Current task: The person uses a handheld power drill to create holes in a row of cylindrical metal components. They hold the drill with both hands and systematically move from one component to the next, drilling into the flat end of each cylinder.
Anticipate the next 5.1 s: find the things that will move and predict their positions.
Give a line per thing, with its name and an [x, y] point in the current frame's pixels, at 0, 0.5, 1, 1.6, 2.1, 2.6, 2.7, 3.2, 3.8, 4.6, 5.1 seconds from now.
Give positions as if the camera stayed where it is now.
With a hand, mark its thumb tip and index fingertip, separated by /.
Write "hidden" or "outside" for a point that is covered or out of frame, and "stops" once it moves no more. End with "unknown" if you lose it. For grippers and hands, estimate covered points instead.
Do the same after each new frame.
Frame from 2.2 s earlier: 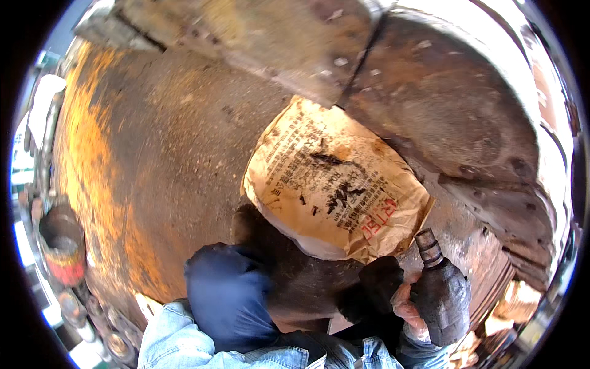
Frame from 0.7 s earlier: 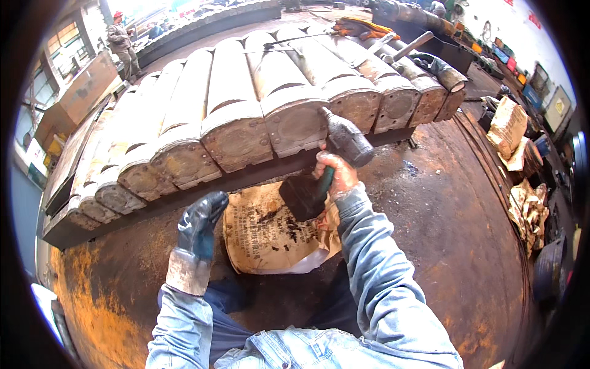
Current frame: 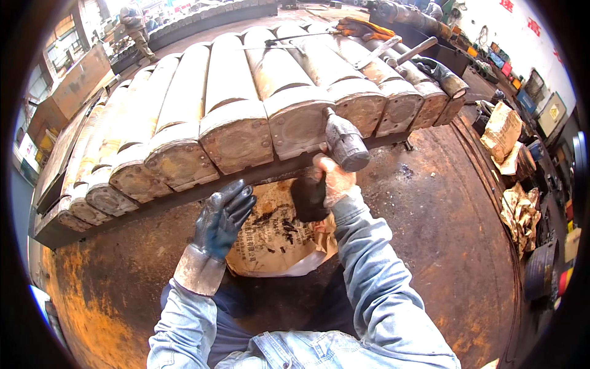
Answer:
dark cordless power drill: [341, 149] [350, 150] [346, 150] [343, 190] [325, 207] [326, 202] [323, 204] [319, 201] [341, 183] [342, 169] [346, 169]
left hand: [210, 194]/[240, 185] [226, 181]/[258, 175] [244, 169]/[275, 172] [273, 158]/[299, 164] [281, 159]/[300, 160] [279, 162]/[291, 160] [285, 158]/[296, 157] [273, 178]/[280, 169] [279, 168]/[283, 171] [280, 204]/[275, 203] [284, 212]/[284, 208]
right hand: [318, 161]/[321, 154] [332, 161]/[333, 159] [327, 161]/[328, 161] [325, 212]/[323, 197] [311, 232]/[308, 226] [311, 226]/[311, 225] [310, 227]/[309, 224] [308, 226]/[305, 222] [325, 204]/[322, 204] [325, 181]/[330, 176] [329, 178]/[333, 177]

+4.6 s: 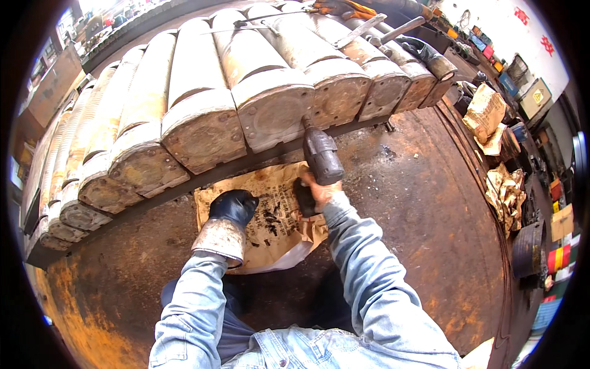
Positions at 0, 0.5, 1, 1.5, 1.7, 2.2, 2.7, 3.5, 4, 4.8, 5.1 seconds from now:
dark cordless power drill: [322, 159] [326, 158] [335, 162] [310, 201] [308, 201] [303, 203] [305, 199] [306, 174] [304, 174] [306, 193] [293, 210]
left hand: [257, 202]/[252, 200] [262, 210]/[261, 206] [245, 158]/[273, 165] [262, 151]/[292, 153] [255, 153]/[285, 153] [249, 165]/[262, 162] [247, 163]/[255, 161] [256, 197]/[246, 187] [256, 195]/[255, 186] [250, 166]/[261, 169] [247, 162]/[271, 166]
right hand: [304, 172]/[309, 167] [308, 169]/[312, 167] [316, 178]/[317, 178] [301, 228]/[291, 217] [298, 229]/[286, 213] [291, 231]/[286, 218] [292, 224]/[290, 218] [285, 189]/[285, 186] [288, 188]/[295, 173] [291, 214]/[290, 211] [277, 233]/[277, 231]

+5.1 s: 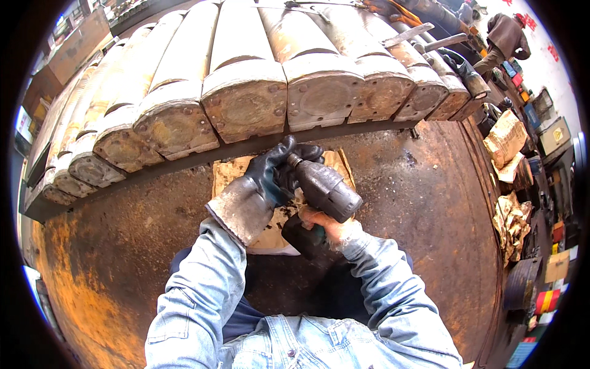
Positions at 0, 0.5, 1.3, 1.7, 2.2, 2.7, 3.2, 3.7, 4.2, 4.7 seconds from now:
dark cordless power drill: [324, 195] [320, 192] [329, 164] [322, 158] [309, 159] [308, 159] [306, 158] [323, 176] [319, 196] [314, 191]
left hand: [288, 138]/[310, 147] [285, 146]/[290, 141] [285, 167]/[277, 164] [279, 164]/[278, 159] [272, 157]/[272, 154] [272, 151]/[275, 149] [271, 146]/[275, 147] [269, 131]/[284, 146] [283, 129]/[306, 142] [277, 141]/[294, 145]
right hand: [304, 215]/[304, 213] [302, 214]/[301, 211] [309, 184]/[308, 180] [298, 170]/[297, 171] [294, 169]/[297, 162] [315, 154]/[307, 147] [313, 151]/[305, 144] [306, 196]/[307, 189] [304, 216]/[302, 209] [300, 213]/[299, 209]

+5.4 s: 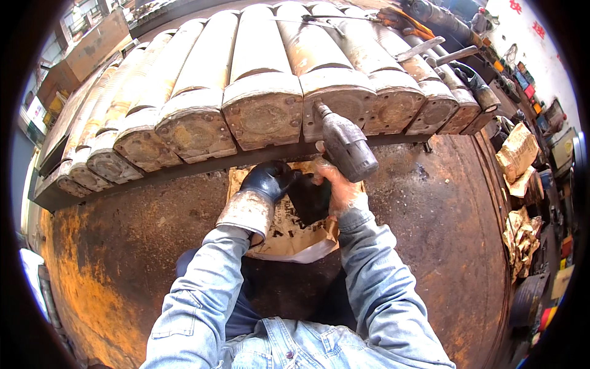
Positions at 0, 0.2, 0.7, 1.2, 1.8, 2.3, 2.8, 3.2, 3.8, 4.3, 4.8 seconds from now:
dark cordless power drill: [343, 151] [335, 150] [333, 147] [352, 152] [330, 203] [350, 211] [363, 215] [356, 207] [357, 219] [408, 220] [399, 229]
left hand: [294, 177]/[288, 176] [283, 170]/[283, 167] [261, 144]/[273, 150] [241, 159]/[260, 158] [244, 167]/[263, 169] [293, 143]/[315, 154] [298, 183]/[312, 172] [296, 178]/[301, 180] [303, 190]/[301, 191] [303, 224]/[296, 214] [299, 296]/[294, 294]
right hand: [319, 167]/[322, 151] [308, 163]/[312, 150] [316, 155]/[324, 141] [322, 155]/[334, 132] [324, 173]/[328, 151] [328, 238]/[326, 221] [350, 241]/[343, 229] [340, 234]/[335, 220] [337, 241]/[336, 221] [398, 229]/[392, 227] [412, 216]/[413, 197]

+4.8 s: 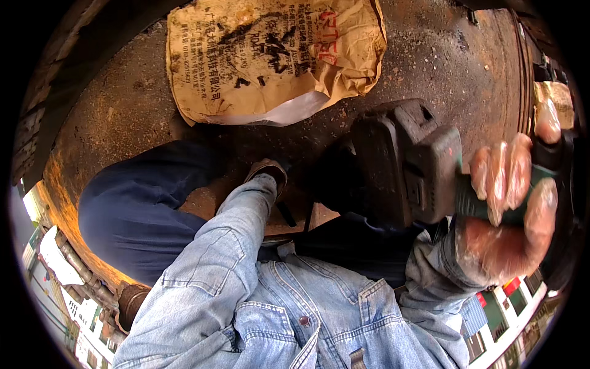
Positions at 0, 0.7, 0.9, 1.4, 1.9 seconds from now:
dark cordless power drill: [489, 180] [526, 167] [552, 183] [483, 34] outside
left hand: [275, 175]/[269, 169] [304, 150]/[294, 144] [302, 114]/[290, 111] [229, 29]/[207, 27] unknown
right hand: [542, 193]/[538, 122] [537, 190]/[524, 125] [525, 200]/[507, 180] [377, 63]/outside outside

